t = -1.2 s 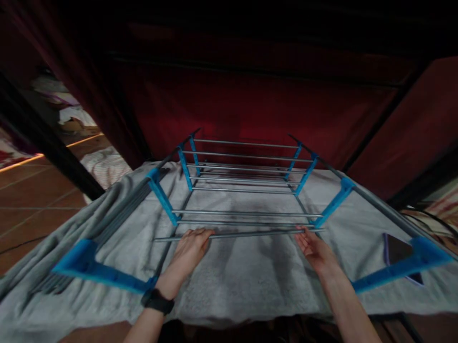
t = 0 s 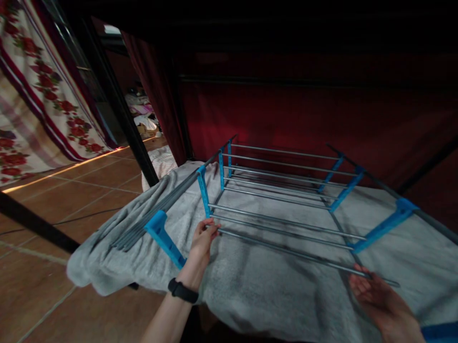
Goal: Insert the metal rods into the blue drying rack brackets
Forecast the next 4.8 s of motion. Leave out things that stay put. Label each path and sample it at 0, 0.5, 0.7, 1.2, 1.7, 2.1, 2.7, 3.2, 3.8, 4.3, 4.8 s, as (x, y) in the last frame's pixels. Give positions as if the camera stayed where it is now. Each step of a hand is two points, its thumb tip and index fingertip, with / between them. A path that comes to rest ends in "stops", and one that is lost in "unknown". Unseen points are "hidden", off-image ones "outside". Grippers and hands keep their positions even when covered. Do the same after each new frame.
gray metal rod: (286, 251) (283, 254) (282, 256) (276, 254) (271, 249) (270, 249) (273, 250) stops
left hand: (216, 227)/(212, 221) (209, 231)/(206, 229) (208, 230)/(206, 229) (207, 229)/(204, 229) (209, 230)/(207, 225) (207, 231)/(205, 227) (201, 224)/(201, 223) (198, 226)/(198, 222) (198, 230)/(198, 224) stops
right hand: (366, 276)/(365, 269) (362, 277)/(361, 271) (358, 278)/(359, 272) (356, 279)/(359, 273) (346, 268)/(348, 262) (360, 276)/(362, 266) (370, 278)/(372, 269) (371, 277)/(372, 269) (370, 277)/(373, 269) stops

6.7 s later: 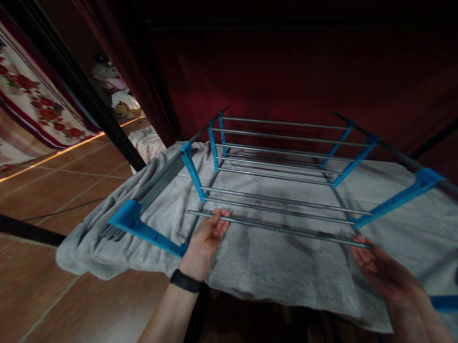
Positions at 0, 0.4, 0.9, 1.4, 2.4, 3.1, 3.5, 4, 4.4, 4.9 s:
gray metal rod: (270, 227) (271, 227) (277, 227) (280, 228) (277, 233) (277, 233) (271, 229) (261, 227) stops
left hand: (221, 216)/(218, 212) (235, 221)/(231, 215) (247, 220)/(242, 222) (260, 230)/(260, 235) (255, 239)/(265, 233) (255, 237)/(267, 230) (250, 233)/(259, 229) (248, 229)/(251, 227) (250, 229)/(251, 227) (252, 230)/(253, 226)
right hand: (367, 251)/(369, 242) (345, 246)/(347, 238) (329, 244)/(333, 239) (335, 244)/(337, 239) (336, 247)/(335, 238) (338, 246)/(339, 241) (347, 246)/(347, 238) (356, 242)/(358, 237) (364, 243)/(364, 237) (365, 246)/(368, 239)

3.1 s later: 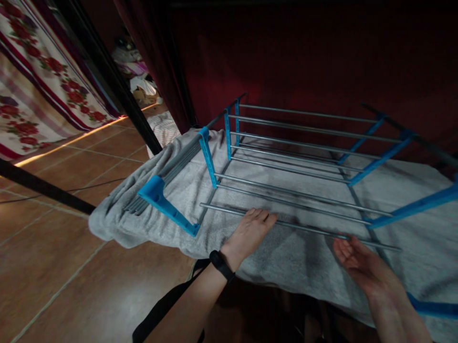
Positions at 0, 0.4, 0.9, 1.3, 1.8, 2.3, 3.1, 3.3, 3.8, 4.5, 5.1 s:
gray metal rod: (286, 224) (280, 220) (271, 216) (268, 216) (268, 216) (270, 217) (269, 217) (268, 217) (267, 218) (266, 219) (272, 225)
left hand: (264, 225)/(276, 220) (259, 220)/(269, 217) (257, 216)/(261, 216) (260, 217)/(261, 215) (261, 218)/(263, 214) (261, 217)/(262, 218) (262, 218)/(264, 218) (264, 220)/(267, 217) (262, 221)/(263, 220) (261, 221)/(263, 220) (262, 227)/(264, 223)
right hand: (349, 243)/(350, 238) (359, 244)/(360, 236) (369, 241)/(372, 236) (378, 242)/(379, 237) (379, 246)/(383, 239) (382, 244)/(381, 237) (379, 242)/(377, 237) (367, 239)/(365, 235) (334, 235)/(337, 234) (332, 235)/(332, 233) (359, 239)/(358, 239)

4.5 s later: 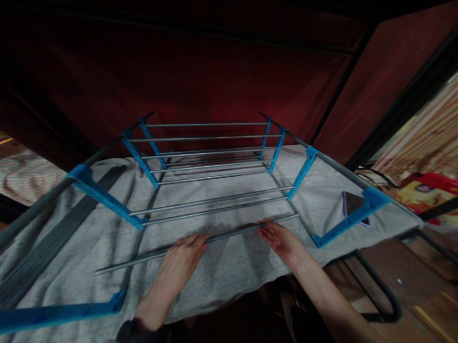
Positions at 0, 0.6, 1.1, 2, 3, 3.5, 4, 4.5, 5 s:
gray metal rod: (210, 239) (216, 242) (218, 240) (232, 231) (236, 222) (237, 222) (231, 218) (221, 214) (211, 213)
left hand: (204, 245)/(209, 241) (206, 251)/(210, 244) (206, 250)/(211, 243) (199, 243)/(206, 236) (159, 231)/(146, 222) (149, 232)/(145, 230) (159, 217)/(156, 217) (170, 214)/(167, 211) (176, 214)/(175, 208)
right hand: (266, 223)/(266, 221) (282, 217)/(281, 218) (290, 211)/(289, 211) (299, 209)/(300, 208) unknown

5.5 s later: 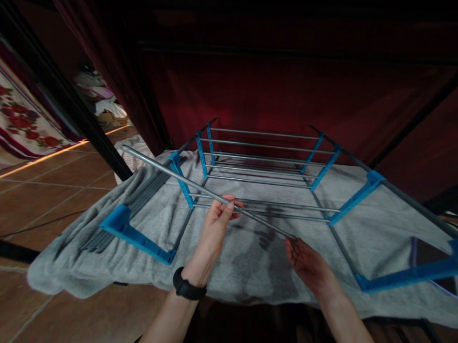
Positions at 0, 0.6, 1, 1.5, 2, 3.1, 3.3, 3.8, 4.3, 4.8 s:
gray metal rod: (233, 205) (221, 199) (204, 171) (257, 138) (264, 202) (241, 227) (246, 228) (269, 233) (275, 236) (274, 234)
left hand: (235, 204)/(233, 199) (252, 215)/(244, 200) (241, 209)/(231, 191) (234, 209)/(232, 192) (222, 219)/(233, 208) (219, 231)/(232, 225) (223, 229)/(232, 224) (221, 232)/(227, 232) (219, 235)/(227, 236) (219, 236)/(230, 234)
right hand: (295, 243)/(295, 238) (277, 244)/(274, 242) (281, 247)/(280, 242) (287, 244)/(285, 239) (295, 242)/(292, 236) (310, 233)/(314, 232) (313, 234)/(317, 234) (335, 238)/(338, 238) (338, 243)/(344, 238) (339, 247)/(342, 236)

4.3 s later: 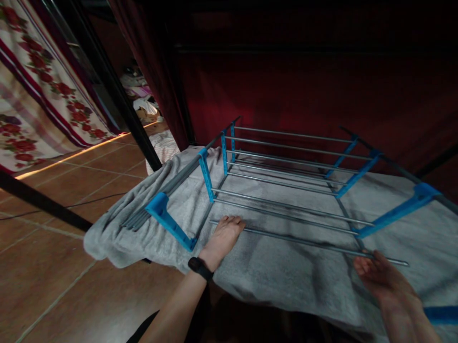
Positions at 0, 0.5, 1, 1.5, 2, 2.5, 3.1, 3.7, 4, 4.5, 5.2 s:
gray metal rod: (293, 240) (293, 238) (296, 240) (288, 233) (282, 231) (277, 229) (279, 231) (277, 228) (282, 231) (285, 233) (285, 235)
left hand: (237, 230)/(244, 232) (238, 231)/(247, 231) (239, 230)/(248, 232) (237, 226)/(241, 225) (236, 225)/(240, 223) (231, 223)/(236, 221) (232, 224)/(237, 223) (232, 221)/(236, 221) (231, 222)/(235, 223) (226, 225)/(236, 223) (227, 225)/(237, 224)
right hand: (367, 258)/(375, 254) (367, 262)/(373, 251) (370, 260)/(375, 253) (364, 253)/(367, 246) (362, 248)/(367, 248) (367, 251)/(368, 245) (368, 249)/(372, 247) (370, 249)/(371, 243) (375, 251)/(378, 249) (375, 255)/(377, 251) (375, 259)/(378, 251)

